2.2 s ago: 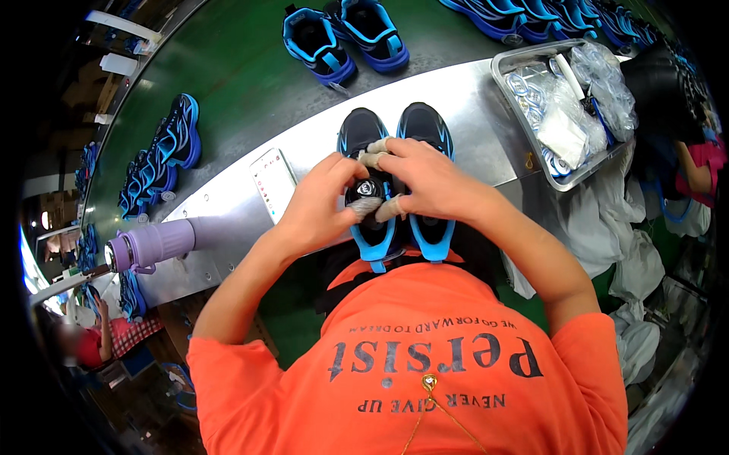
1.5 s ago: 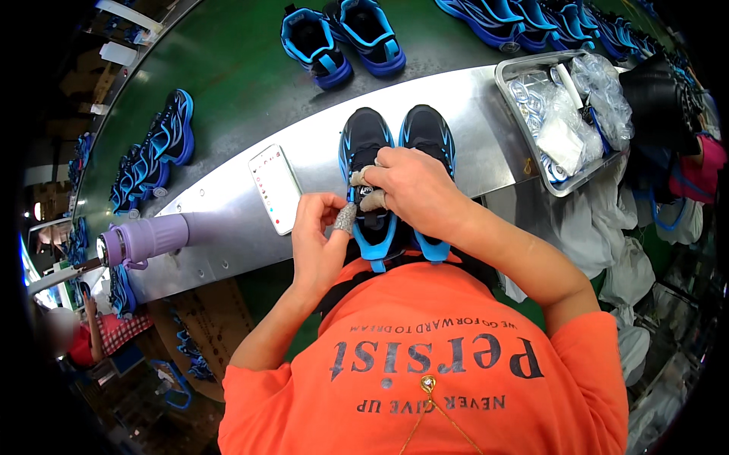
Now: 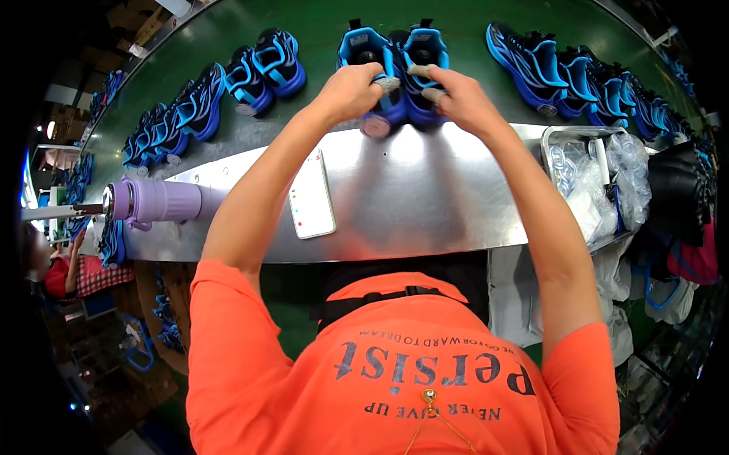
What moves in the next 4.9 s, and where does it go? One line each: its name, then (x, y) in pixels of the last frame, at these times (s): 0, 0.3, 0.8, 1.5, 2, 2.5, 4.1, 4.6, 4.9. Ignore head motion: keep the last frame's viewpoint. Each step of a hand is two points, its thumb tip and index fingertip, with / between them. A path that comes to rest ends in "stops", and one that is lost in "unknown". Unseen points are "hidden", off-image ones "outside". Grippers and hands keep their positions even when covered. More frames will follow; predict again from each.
black and blue sneaker, left foot: (369, 74) (394, 198) (393, 209) (393, 209) (393, 209) (393, 209) (385, 203) stops
black and blue sneaker, right foot: (423, 74) (450, 184) (449, 192) (443, 194) (443, 194) (443, 194) (438, 216) stops
left hand: (393, 89)/(383, 86) (413, 277)/(404, 259) (304, 206)/(303, 200) (389, 228)/(380, 187) (353, 242)/(344, 221) (319, 238)/(316, 218) (394, 236)/(409, 206) (397, 242)/(415, 228) (398, 237)/(409, 223)
right hand: (428, 99)/(417, 77) (460, 247)/(447, 216) (452, 268)/(442, 232) (478, 248)/(475, 213) (464, 221)/(466, 178) (488, 229)/(495, 189) (466, 243)/(436, 219) (464, 256)/(440, 232) (456, 247)/(435, 232)

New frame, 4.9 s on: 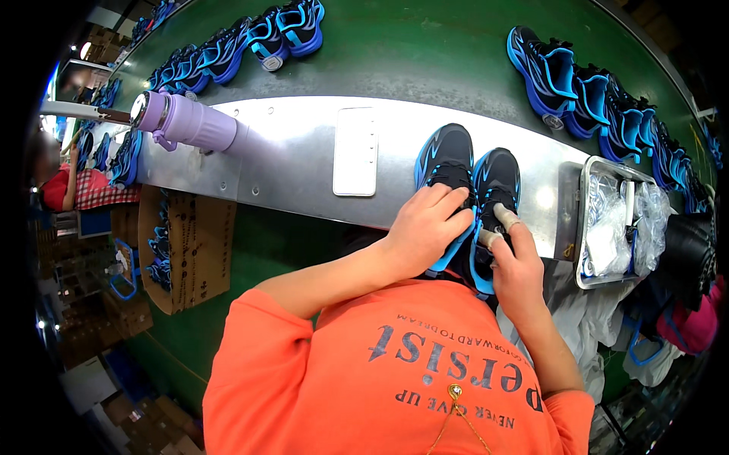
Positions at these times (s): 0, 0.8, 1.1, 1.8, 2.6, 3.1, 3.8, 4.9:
left hand: (451, 229)/(467, 217) (456, 211)/(467, 203) (463, 219)/(471, 211) (465, 220)/(472, 209) (456, 212)/(469, 193) (464, 221)/(473, 199) (458, 212)/(480, 194) (349, 221)/(350, 220)
right hand: (501, 255)/(487, 234) (512, 243)/(500, 218) (511, 242)/(507, 217) (509, 242)/(508, 215) (499, 243)/(501, 212) (505, 241)/(505, 214) (506, 239)/(505, 212) (519, 229)/(519, 208)

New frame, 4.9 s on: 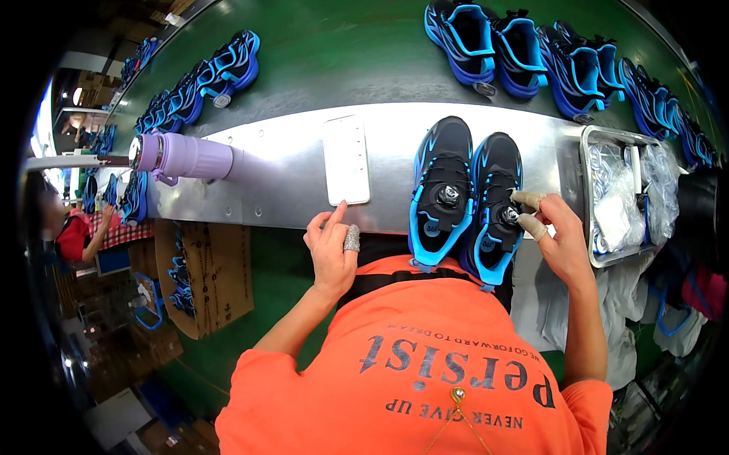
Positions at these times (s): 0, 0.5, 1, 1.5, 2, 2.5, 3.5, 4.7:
right hand: (523, 222)/(520, 199) (528, 219)/(523, 201) (688, 179)/(688, 149) (674, 199)/(678, 177) (669, 211)/(676, 192) (580, 203)/(581, 175) (506, 230)/(506, 205) (504, 234)/(500, 209)

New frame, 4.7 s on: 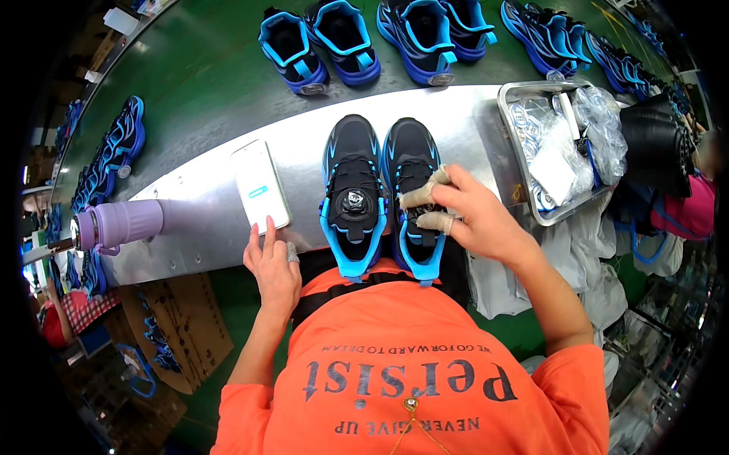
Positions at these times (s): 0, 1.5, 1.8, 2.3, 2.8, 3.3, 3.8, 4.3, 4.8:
right hand: (421, 226)/(410, 202) (368, 213)/(354, 195) (358, 219)/(350, 198) (360, 218)/(352, 194) (362, 218)/(347, 199) (361, 219)/(342, 208) (361, 216)/(348, 199) (364, 218)/(346, 201) (369, 251)/(334, 194)

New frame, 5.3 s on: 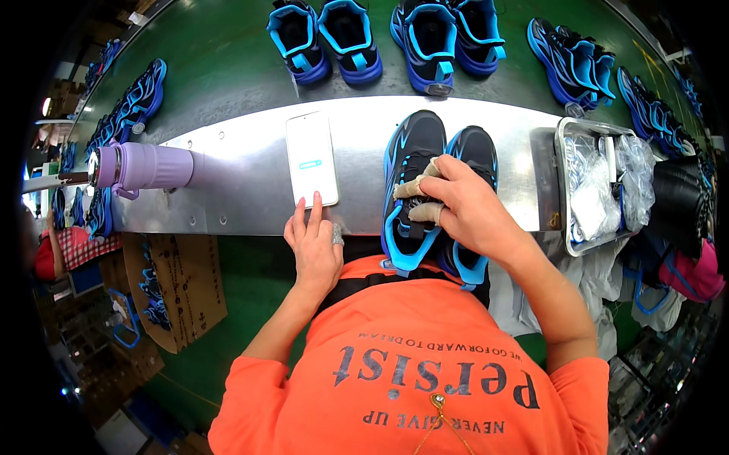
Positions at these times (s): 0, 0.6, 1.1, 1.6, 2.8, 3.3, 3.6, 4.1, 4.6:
black and blue sneaker, left foot: (412, 190) (414, 192) (414, 192) (416, 191) (429, 186) (456, 188) stops
black and blue sneaker, right foot: (469, 205) (469, 205) (469, 205) (469, 205) (469, 205) (469, 205) (482, 204) (506, 207) (496, 205)
left hand: (329, 239)/(327, 235) (328, 239)/(326, 233) (326, 235)/(324, 228) (422, 209)/(419, 192) (422, 213)/(414, 190) (429, 260)/(437, 241) (476, 278)/(482, 247) (491, 219)/(499, 207) (494, 226)/(491, 207)
right hand: (415, 215)/(405, 191) (447, 229)/(439, 186) (455, 229)/(452, 192) (428, 235)/(433, 172) (440, 198)/(442, 187) (504, 181)/(498, 168) (504, 237)/(496, 203) (508, 239)/(517, 172) (485, 240)/(497, 188)

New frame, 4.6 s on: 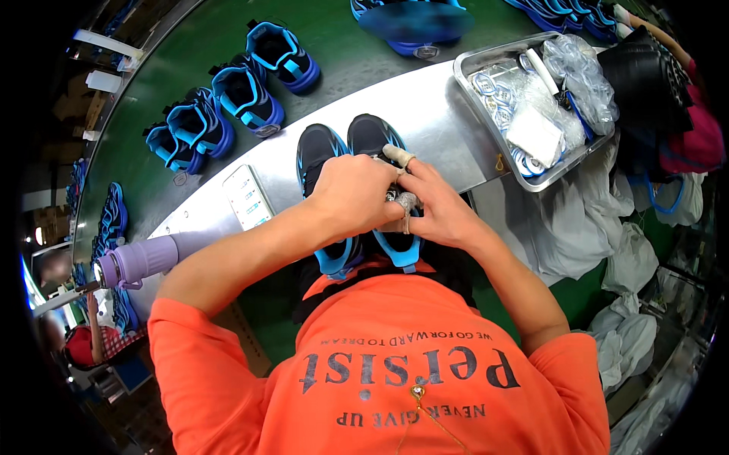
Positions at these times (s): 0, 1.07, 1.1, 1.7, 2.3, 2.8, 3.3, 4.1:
black and blue sneaker, left foot: (326, 193) (326, 193) (326, 193) (352, 182) (246, 127) (226, 85) stops
black and blue sneaker, right foot: (384, 188) (391, 185) (391, 187) (404, 179) (299, 103) (260, 71) stops
black and blue sneaker, left foot: (173, 147) (173, 147) (173, 147) (173, 147) (173, 147) (172, 139) (158, 144) (375, 186)
black and blue sneaker, right foot: (204, 124) (204, 124) (204, 124) (204, 124) (204, 124) (203, 125) (190, 124) (432, 183)
pair of black and blue sneakers: (265, 77) (265, 77) (265, 77) (265, 77) (389, 10) outside stops
left hand: (391, 210)/(386, 190) (402, 260)/(401, 229) (402, 262)/(401, 230) (418, 249)/(412, 222) (312, 176)/(296, 146) (186, 118)/(179, 122) (170, 145)/(165, 154) (369, 196)/(365, 160)
right hand: (392, 226)/(382, 170) (406, 203)/(395, 177) (407, 203)/(396, 179) (285, 113)/(273, 65) (411, 39)/(402, 16) (458, 28)/(443, 7) (458, 106)/(446, 94) (440, 178)/(429, 157)

